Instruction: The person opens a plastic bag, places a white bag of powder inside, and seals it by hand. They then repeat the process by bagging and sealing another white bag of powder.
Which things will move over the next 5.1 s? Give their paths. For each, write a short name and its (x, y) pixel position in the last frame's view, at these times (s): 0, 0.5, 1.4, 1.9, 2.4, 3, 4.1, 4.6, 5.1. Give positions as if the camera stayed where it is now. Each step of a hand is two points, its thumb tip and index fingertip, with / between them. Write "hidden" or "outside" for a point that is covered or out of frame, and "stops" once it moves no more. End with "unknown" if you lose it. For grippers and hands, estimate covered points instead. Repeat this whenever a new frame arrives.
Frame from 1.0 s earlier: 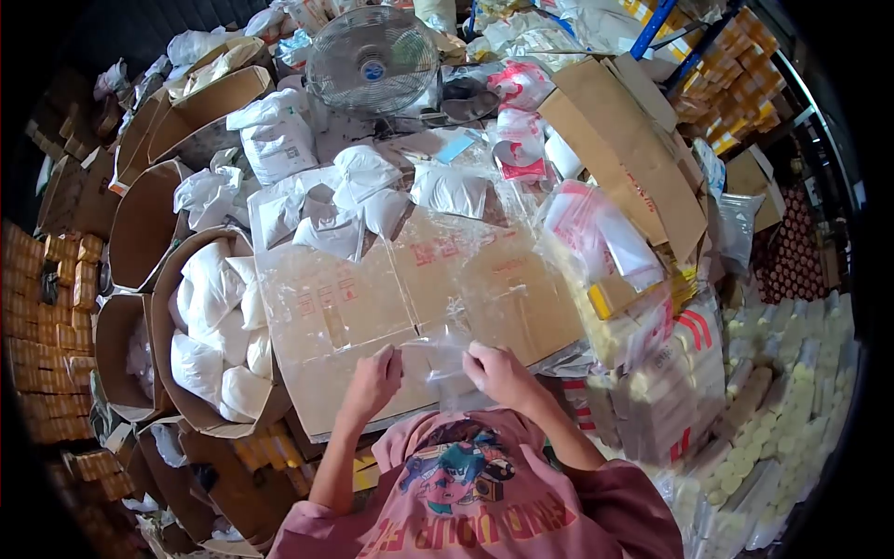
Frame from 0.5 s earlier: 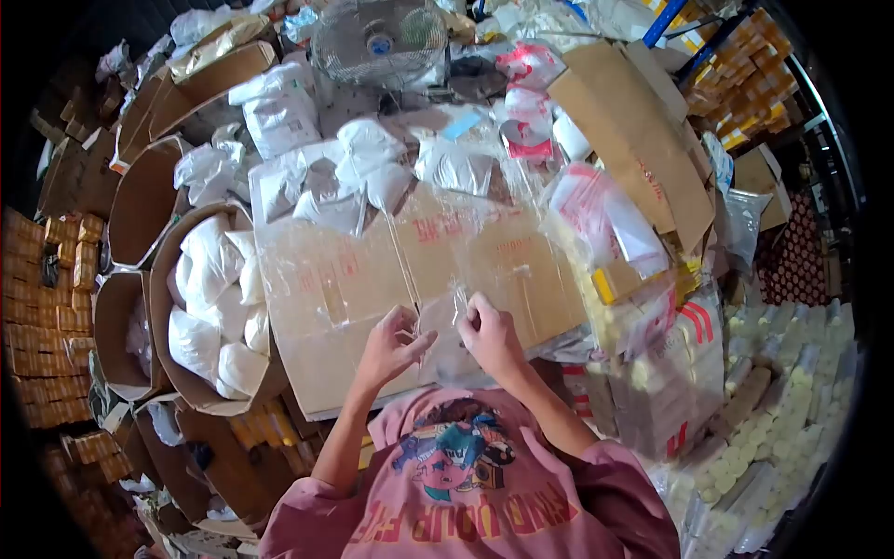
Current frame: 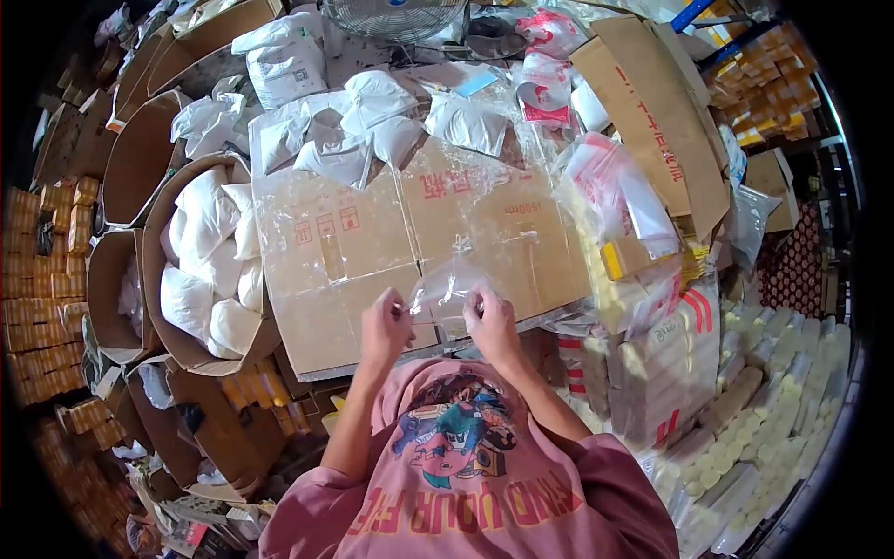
clear plastic zip bag: (446, 291) (456, 294) (517, 200) (523, 158) (497, 150) (449, 290) (406, 374) (409, 340) (406, 342)
white bag of powder: (467, 123) (467, 123) (467, 123) (467, 127) (470, 137) (440, 267) (406, 310) stops
left hand: (413, 309)/(407, 314) (445, 341)/(446, 332) (453, 165)/(459, 166) (495, 147)/(499, 155) (458, 136)/(462, 144) (412, 258)/(414, 274) (376, 383)/(381, 380) (390, 342)/(387, 343) (382, 347)/(378, 355)
right hand: (465, 305)/(469, 298) (467, 315)/(480, 303) (546, 171)/(545, 179) (506, 121)/(510, 117) (508, 112)/(513, 125) (468, 237)/(475, 253) (438, 372)/(435, 373) (435, 332)/(433, 330) (431, 318)/(433, 324)

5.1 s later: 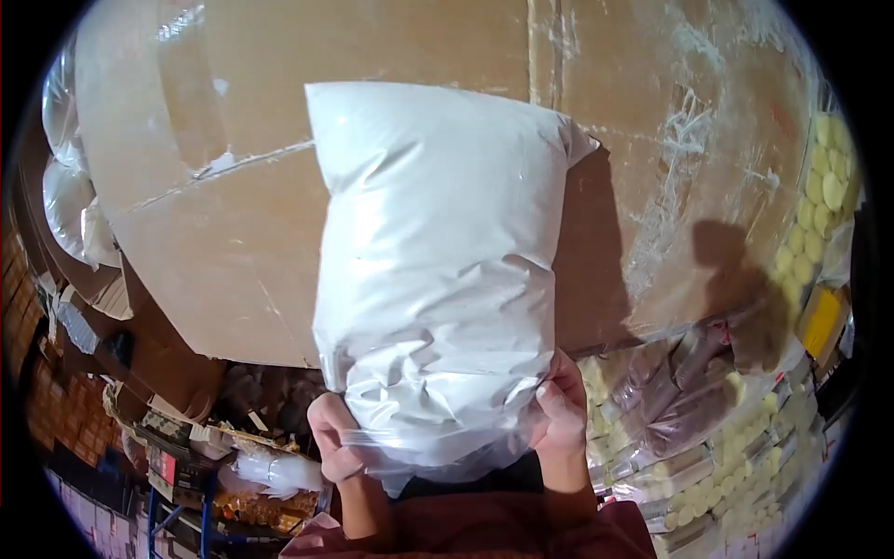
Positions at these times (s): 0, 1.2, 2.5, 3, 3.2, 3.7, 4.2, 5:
clear plastic zip bag: (440, 454) (445, 459) (470, 479) (465, 466) (445, 449) (377, 453) (402, 435) (397, 448)
white bag of powder: (440, 259) (462, 247) (454, 298) (450, 302) (435, 317) (398, 303) (407, 319) (411, 325)
left hand: (358, 447)/(349, 436) (335, 353)/(313, 357) (353, 334)/(352, 382) (382, 398)/(405, 376) (382, 370)/(396, 351) (301, 344)/(291, 313) (303, 345)/(284, 322) (325, 338)/(338, 357)
right hand: (537, 382)/(534, 389) (560, 346)/(541, 281) (566, 346)/(580, 382) (589, 324)/(501, 293) (566, 371)/(481, 318) (508, 330)/(562, 325) (493, 294)/(513, 293) (506, 324)/(479, 293)

